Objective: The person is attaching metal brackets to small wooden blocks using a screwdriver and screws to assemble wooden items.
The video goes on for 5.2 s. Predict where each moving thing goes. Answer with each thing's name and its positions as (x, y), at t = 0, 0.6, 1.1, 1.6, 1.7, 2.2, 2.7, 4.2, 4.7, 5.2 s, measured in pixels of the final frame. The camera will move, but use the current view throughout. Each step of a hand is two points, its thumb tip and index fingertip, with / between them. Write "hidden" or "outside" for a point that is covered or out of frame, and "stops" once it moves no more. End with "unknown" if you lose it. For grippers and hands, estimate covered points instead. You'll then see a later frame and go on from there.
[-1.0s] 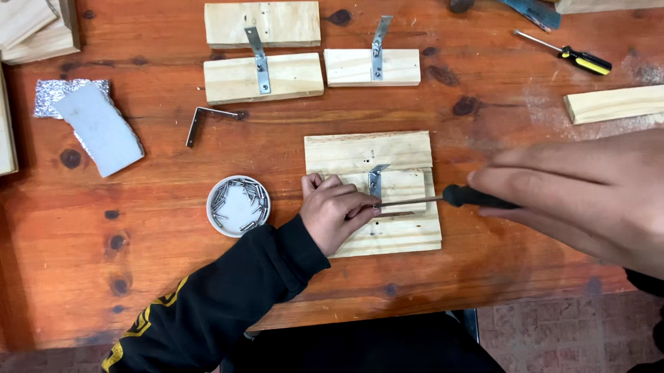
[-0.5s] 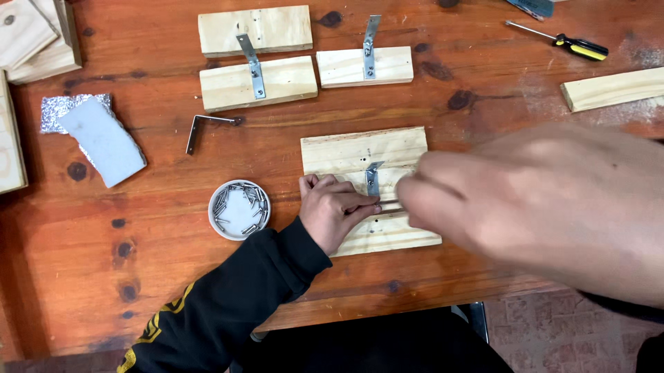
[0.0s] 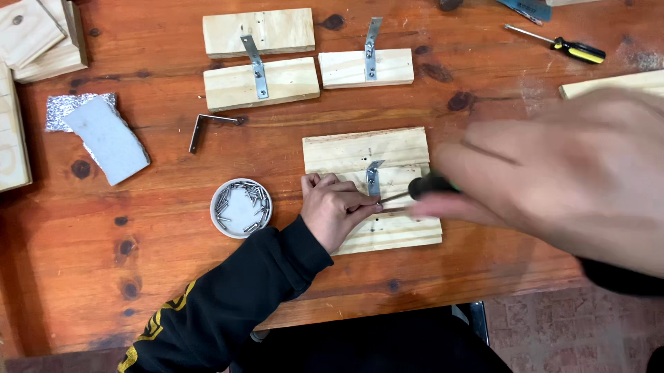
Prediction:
screwdriver with black and green handle: (419, 189) (427, 170) (423, 183) (423, 156) (423, 167) (420, 175) (418, 166) hidden (407, 184) (406, 181)
left hand: (381, 208)/(378, 203) (380, 208)/(376, 204) (383, 210)/(380, 203) (379, 205)/(367, 208) (380, 207)/(368, 208) (376, 206)/(364, 208) (377, 203)/(359, 210) (367, 202)/(340, 212) (375, 202)/(373, 203) (373, 199)/(371, 200)
right hand: (412, 212)/(478, 169) (447, 208)/(438, 176) (426, 218)/(444, 157) (463, 182)/(423, 173) (486, 173)/(418, 188) (439, 206)/(422, 184) (452, 195)/(415, 179) (387, 138)/(407, 156) (471, 172)/(428, 187) (474, 192)/(439, 197)

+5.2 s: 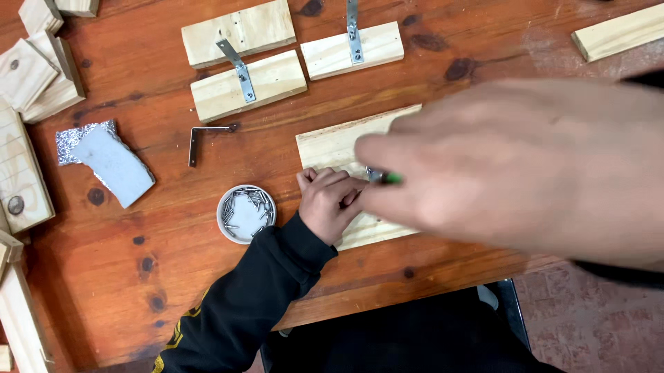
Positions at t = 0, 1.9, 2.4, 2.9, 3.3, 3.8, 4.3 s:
screwdriver with black and green handle: (382, 178) hidden hidden hidden (493, 147) (479, 123) (479, 123)
small wooden block with metal L-bracket: (365, 178) (365, 178) (365, 178) (365, 178) (365, 178) (389, 166) outside
left hand: (371, 191)/(370, 191) (371, 191)/(378, 187) (373, 197)/(370, 196) (374, 196)/(369, 194) (373, 210)/(357, 179) (380, 208)/(345, 155) (381, 209)/(359, 158)
right hand: (462, 178)/(425, 187) (416, 176)/(457, 185) unknown

